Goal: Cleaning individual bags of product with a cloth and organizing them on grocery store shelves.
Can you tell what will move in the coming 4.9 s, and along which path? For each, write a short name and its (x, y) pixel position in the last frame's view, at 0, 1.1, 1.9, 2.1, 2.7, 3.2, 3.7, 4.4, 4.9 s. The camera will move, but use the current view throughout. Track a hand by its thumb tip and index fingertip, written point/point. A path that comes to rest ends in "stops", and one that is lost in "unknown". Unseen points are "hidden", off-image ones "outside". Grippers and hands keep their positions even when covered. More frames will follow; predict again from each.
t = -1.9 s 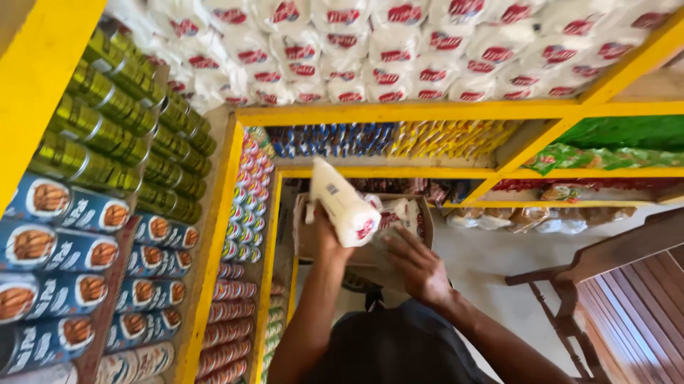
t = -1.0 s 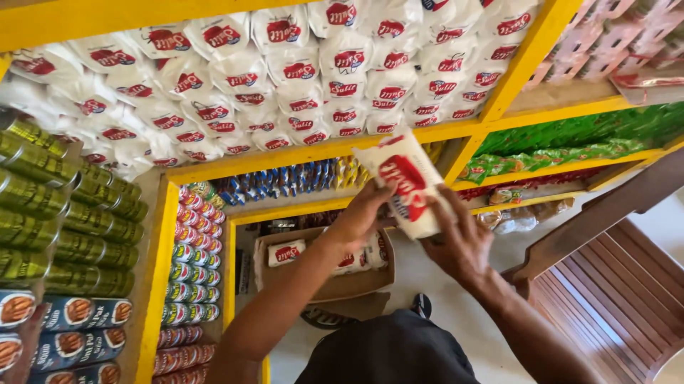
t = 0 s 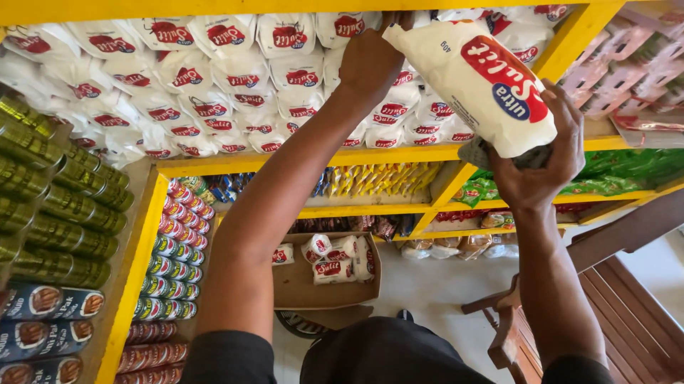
white Ultra Sulit bag with red label: (479, 85) (529, 117) (472, 93) (465, 96) (453, 67) (438, 51) (418, 35) (416, 25) (410, 21)
grey-green cleaning cloth: (500, 157) (522, 183) (487, 162) (483, 161) hidden hidden hidden hidden (472, 74)
left hand: (392, 47)/(401, 24) (381, 143)/(388, 122) (408, 64)/(428, 24) (402, 73)/(399, 69) (402, 76)/(402, 72) (396, 76)/(403, 55) (392, 77)/(388, 66) (393, 76)/(396, 62) (394, 72)/(390, 59)
right hand: (494, 124)/(544, 94) (526, 159)/(584, 139) (477, 127)/(535, 111) (475, 129)/(525, 110) (468, 95)/(501, 80) (439, 71)/(464, 50) (418, 43)/(434, 21) (416, 70)/(413, 27) (417, 37)/(413, 8)

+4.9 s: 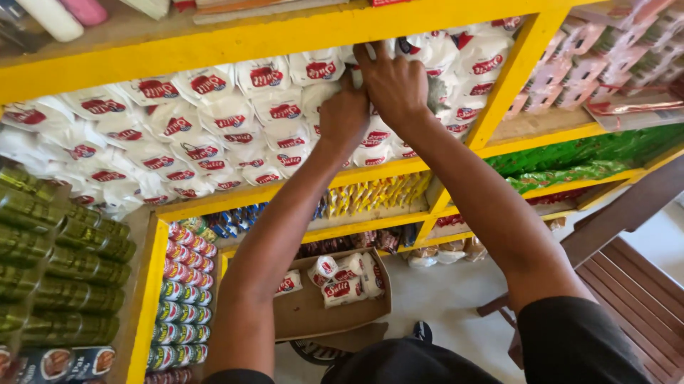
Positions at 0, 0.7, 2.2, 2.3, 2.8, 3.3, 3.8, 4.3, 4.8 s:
white Ultra Sulit bag with red label: (369, 52) (375, 69) hidden hidden hidden hidden hidden hidden hidden
white Ultra Sulit bag with red label: (324, 270) (324, 270) (324, 270) (324, 270) (324, 270) (324, 270) (309, 261) (289, 291) (278, 311)
grey-green cleaning cloth: (434, 93) (376, 166) (405, 110) (403, 105) (407, 271) (413, 361) outside (367, 291) (312, 287)
left hand: (362, 99)/(356, 87) (357, 88)/(365, 79) (372, 86)/(372, 40) (374, 90)/(374, 44) (354, 290)/(351, 292) (331, 317)/(331, 326) (315, 266)/(310, 269) (298, 320)/(295, 318) (327, 322)/(310, 295)
right hand: (377, 66)/(369, 40) (378, 139)/(373, 108) (425, 78)/(429, 38) (423, 80)/(425, 49) (424, 246)/(406, 260) (414, 352)/(412, 351) outside (366, 294)/(370, 286) (318, 308)/(299, 287)

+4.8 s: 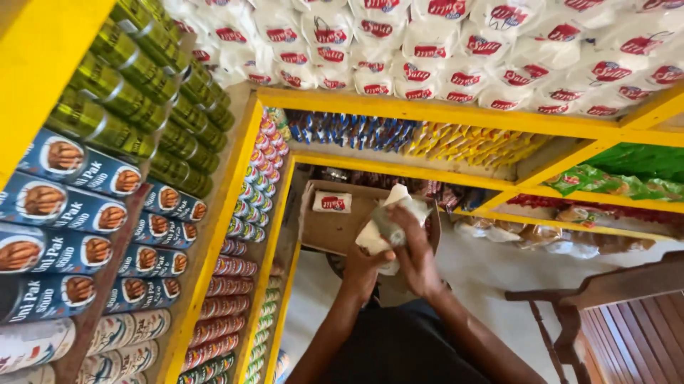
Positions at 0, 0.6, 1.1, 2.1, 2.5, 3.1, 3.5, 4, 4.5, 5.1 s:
white Ultra Sulit bag with red label: (385, 226) (384, 242) (380, 248) (374, 220) (375, 221) (382, 207) (391, 215) (395, 222) (391, 215) (392, 233)
grey-green cleaning cloth: (400, 219) (404, 202) (395, 209) (399, 220) (407, 187) (401, 212) (424, 177) (404, 193) (402, 201) (431, 190)
left hand: (396, 257)/(380, 227) (393, 264)/(377, 230) (380, 271)/(363, 221) (354, 239)/(364, 226) (366, 245)/(367, 224) (364, 240)/(365, 223) (377, 246)/(378, 222) (390, 244)/(393, 221) (385, 244)/(383, 216) (359, 249)/(363, 231)
right hand: (396, 241)/(388, 213) (401, 231)/(394, 206) (397, 218)/(391, 198) (380, 251)/(385, 216) (404, 213)/(410, 180) (391, 239)/(406, 198) (420, 198)/(425, 163) (397, 228)/(385, 191) (392, 241)/(386, 199) (424, 200)/(421, 210)

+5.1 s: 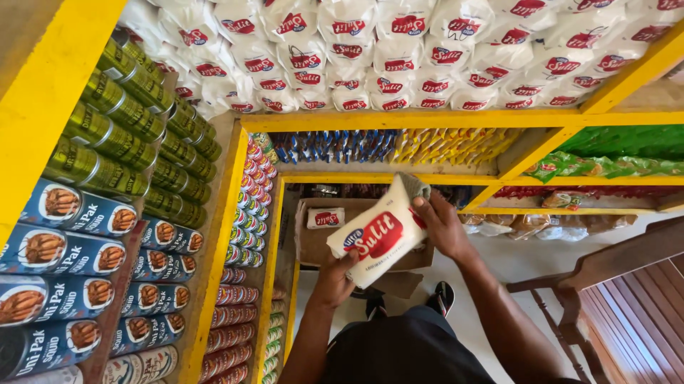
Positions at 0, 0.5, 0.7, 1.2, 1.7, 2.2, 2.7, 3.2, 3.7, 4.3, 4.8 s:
white Ultra Sulit bag with red label: (382, 235) (362, 213) (363, 210) (366, 215) (361, 202) (398, 220) (391, 218) (379, 210) (381, 200) (381, 224) (382, 225)
grey-green cleaning cloth: (415, 189) (443, 182) (388, 197) (394, 179) (387, 214) (415, 204) (440, 196) (393, 206) (375, 225) (408, 188) (393, 198)
left hand: (354, 256)/(356, 237) (342, 233)/(349, 219) (350, 234)/(354, 220) (356, 238)/(354, 222) (354, 235)/(349, 222) (397, 270)/(395, 225) (374, 239)/(383, 234) (380, 240)/(370, 227) (377, 243)/(363, 219) (385, 247)/(359, 218) (389, 249)/(373, 227)
right hand: (409, 200)/(408, 210) (451, 187)/(444, 191) (388, 221)/(391, 192) (394, 196)/(395, 167) (378, 230)/(392, 203) (416, 196)/(409, 188) (430, 199)/(432, 194) (382, 241)/(389, 197) (355, 269)/(361, 220) (394, 204)/(408, 179) (383, 241)/(374, 201)

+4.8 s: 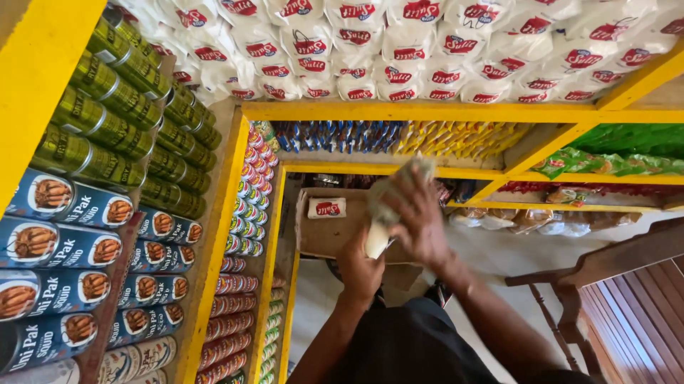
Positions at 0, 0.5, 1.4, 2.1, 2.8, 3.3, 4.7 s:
white Ultra Sulit bag with red label: (385, 219) (378, 221) (393, 245) (400, 207) (370, 208) (368, 202) (351, 228)
grey-green cleaning cloth: (398, 192) (394, 178) (395, 197) (378, 231) (386, 225) (393, 201) (389, 209)
left hand: (391, 243)/(375, 221) (387, 245)/(363, 213) (374, 266)/(368, 251) (379, 253)/(369, 241) (366, 233)/(360, 232) (370, 224)/(357, 226) (336, 224)/(340, 219)
right hand: (387, 237)/(378, 195) (399, 205)/(392, 166) (425, 200)/(412, 207) (367, 276)/(357, 233) (378, 251)/(372, 215) (386, 219)/(399, 183) (383, 220)/(382, 200)

